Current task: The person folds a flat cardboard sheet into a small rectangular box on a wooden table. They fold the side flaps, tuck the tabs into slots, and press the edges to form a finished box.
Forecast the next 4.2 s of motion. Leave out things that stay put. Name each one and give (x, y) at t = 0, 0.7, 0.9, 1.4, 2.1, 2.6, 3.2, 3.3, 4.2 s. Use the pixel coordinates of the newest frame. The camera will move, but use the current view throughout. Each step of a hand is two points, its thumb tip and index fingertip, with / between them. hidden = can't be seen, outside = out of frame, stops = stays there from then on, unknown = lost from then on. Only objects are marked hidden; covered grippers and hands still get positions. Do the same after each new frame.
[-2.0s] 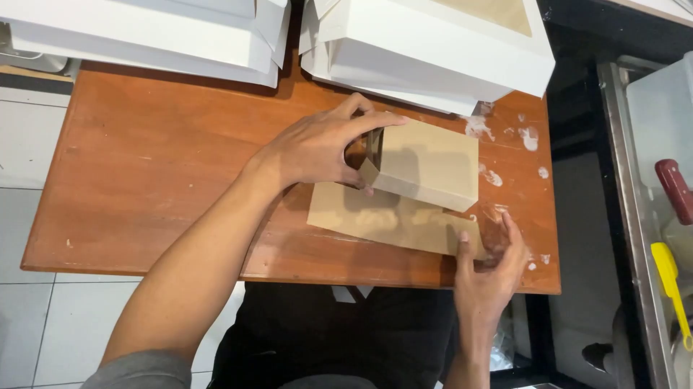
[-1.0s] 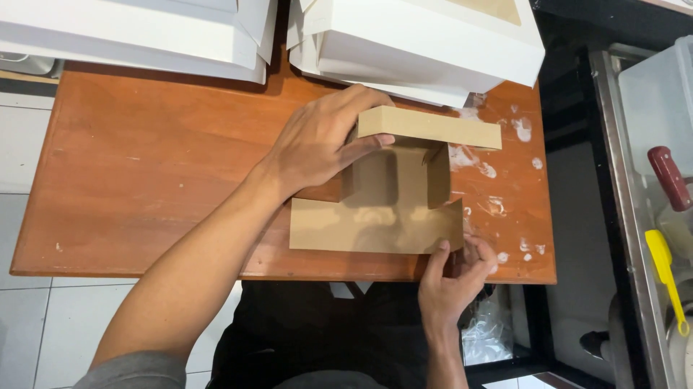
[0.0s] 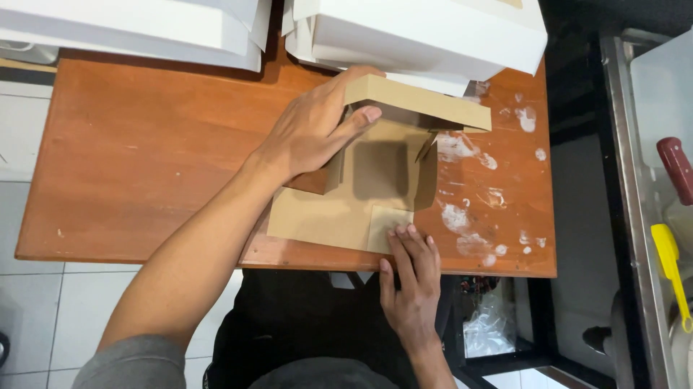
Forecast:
brown cardboard box blank: (376, 173) (394, 180) (400, 179) (398, 177) (400, 175) (400, 177) (397, 170) stops
left hand: (380, 110)/(380, 75) (296, 239)/(271, 214) (320, 249)/(311, 231) (354, 265)/(367, 242) (352, 262)/(352, 233) (346, 261)/(347, 237) (341, 239)/(349, 217) (338, 236)/(345, 223) (345, 253)/(355, 223)
right hand: (386, 258)/(390, 235) (399, 281)/(402, 248) (399, 281)/(404, 249) (400, 280)/(404, 249) (399, 279)/(403, 248) (400, 279)/(404, 248) (418, 263)/(411, 235) (418, 259)/(412, 236) (407, 273)/(415, 236)

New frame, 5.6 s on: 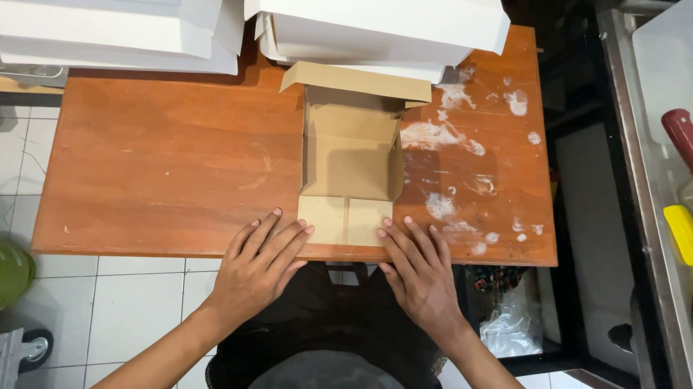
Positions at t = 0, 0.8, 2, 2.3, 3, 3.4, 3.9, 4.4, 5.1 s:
brown cardboard box blank: (350, 160) (349, 159) (342, 147) (337, 143) (337, 137) (338, 133) (338, 132) (339, 135) (338, 141)
left hand: (305, 257)/(309, 229) (310, 266)/(311, 229) (307, 216)/(308, 212) (311, 222)/(300, 215) (301, 198)/(298, 187) (299, 169)/(300, 147) (302, 163)/(298, 138) (313, 187)/(325, 176) (331, 229)/(333, 197)
right hand: (382, 264)/(380, 232) (371, 255)/(375, 228) (383, 214)/(375, 197) (374, 219)/(372, 200) (382, 194)/(387, 181) (380, 179)/(395, 182) (382, 168)/(384, 182) (379, 173)/(377, 171) (341, 228)/(349, 196)

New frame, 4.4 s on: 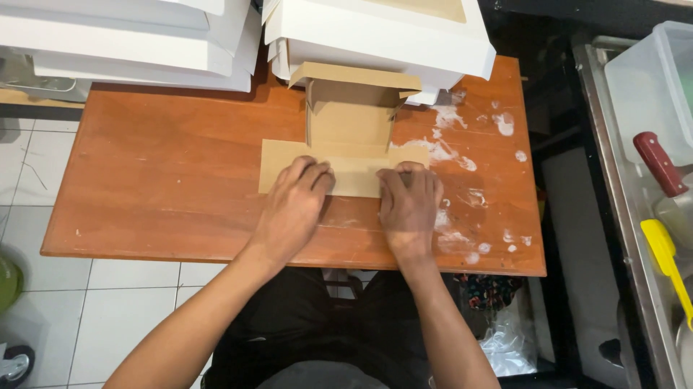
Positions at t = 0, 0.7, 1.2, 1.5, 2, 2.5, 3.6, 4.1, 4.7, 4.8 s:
left hand: (324, 191)/(335, 182) (341, 229)/(343, 200) (346, 230)/(346, 198) (349, 228)/(350, 194) (346, 229)/(346, 195) (351, 229)/(345, 192) (352, 229)/(355, 200) (325, 211)/(333, 191) (283, 181)/(321, 191) (310, 199)/(322, 204)
right hand: (384, 180)/(382, 178) (350, 228)/(357, 200) (361, 228)/(363, 198) (371, 229)/(366, 199) (371, 227)/(374, 194) (376, 226)/(382, 192) (363, 228)/(365, 198) (360, 224)/(359, 192) (410, 212)/(396, 186) (402, 216)/(383, 200)

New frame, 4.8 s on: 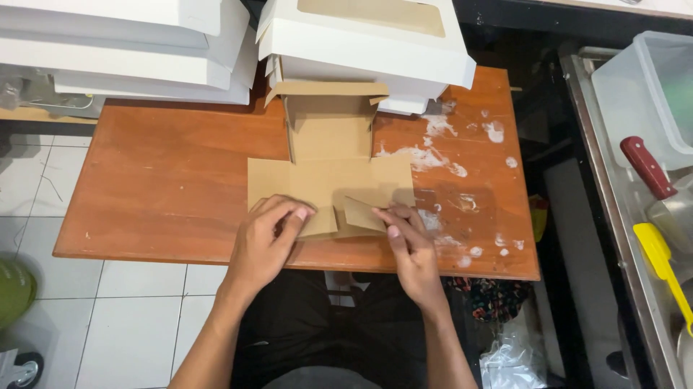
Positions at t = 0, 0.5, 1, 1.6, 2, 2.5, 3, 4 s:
brown cardboard box blank: (331, 163) (327, 163) (335, 161) (339, 176) (338, 171) (341, 171) (337, 183) (338, 184)
left hand: (303, 209)/(315, 214) (315, 242)/(309, 215) (281, 214)/(241, 172) (285, 219)/(271, 147) (287, 191)/(280, 130) (288, 183)/(283, 121) (274, 161)/(279, 130) (295, 259)/(304, 261)
right hand: (392, 225)/(375, 210) (361, 242)/(363, 217) (392, 234)/(399, 214) (397, 241)/(393, 232) (402, 218)/(409, 200) (392, 200)/(406, 177) (382, 244)/(378, 232) (356, 263)/(349, 256)

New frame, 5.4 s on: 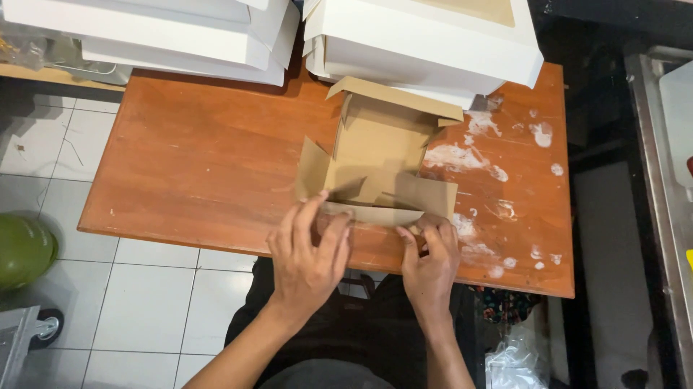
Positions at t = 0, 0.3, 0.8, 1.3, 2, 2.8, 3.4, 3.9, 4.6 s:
brown cardboard box blank: (376, 166) (374, 169) (375, 172) (378, 181) (369, 183) (361, 181) (370, 185) (377, 177) (381, 187)
left hand: (340, 227)/(348, 215) (338, 214)/(352, 196) (333, 215)/(345, 200) (371, 257)/(367, 221) (365, 273)/(368, 238) (340, 242)/(350, 218) (354, 257)/(367, 228) (386, 272)/(368, 232) (387, 281)/(371, 244)
right hand: (398, 227)/(411, 225) (409, 226)/(410, 235) (404, 229)/(408, 217) (385, 251)/(395, 229) (367, 268)/(377, 240) (351, 274)/(370, 239) (359, 275)/(379, 237) (382, 261)/(386, 230) (389, 278)/(397, 242)

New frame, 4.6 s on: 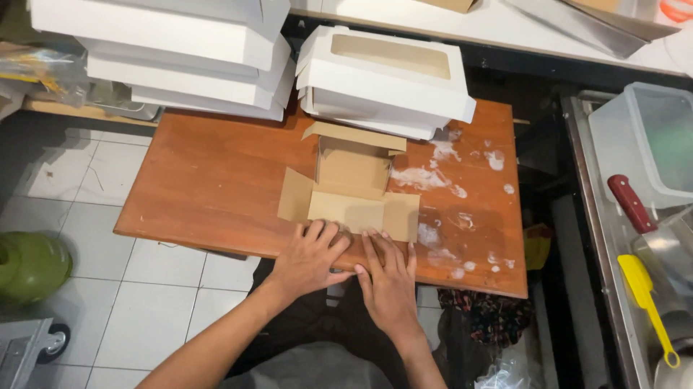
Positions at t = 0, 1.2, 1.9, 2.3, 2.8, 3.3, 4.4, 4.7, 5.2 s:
left hand: (357, 270)/(342, 236) (355, 266)/(339, 231) (362, 267)/(358, 230) (344, 243)/(350, 223) (356, 251)/(348, 212) (357, 248)/(348, 206) (303, 203)/(310, 196) (319, 213)/(322, 225) (336, 238)/(335, 238)
right hand: (357, 265)/(363, 233) (353, 264)/(360, 233) (353, 259)/(363, 236) (345, 235)/(349, 209) (352, 246)/(367, 217) (375, 253)/(379, 223) (396, 220)/(392, 207) (396, 222)/(377, 240) (384, 184)/(407, 159)

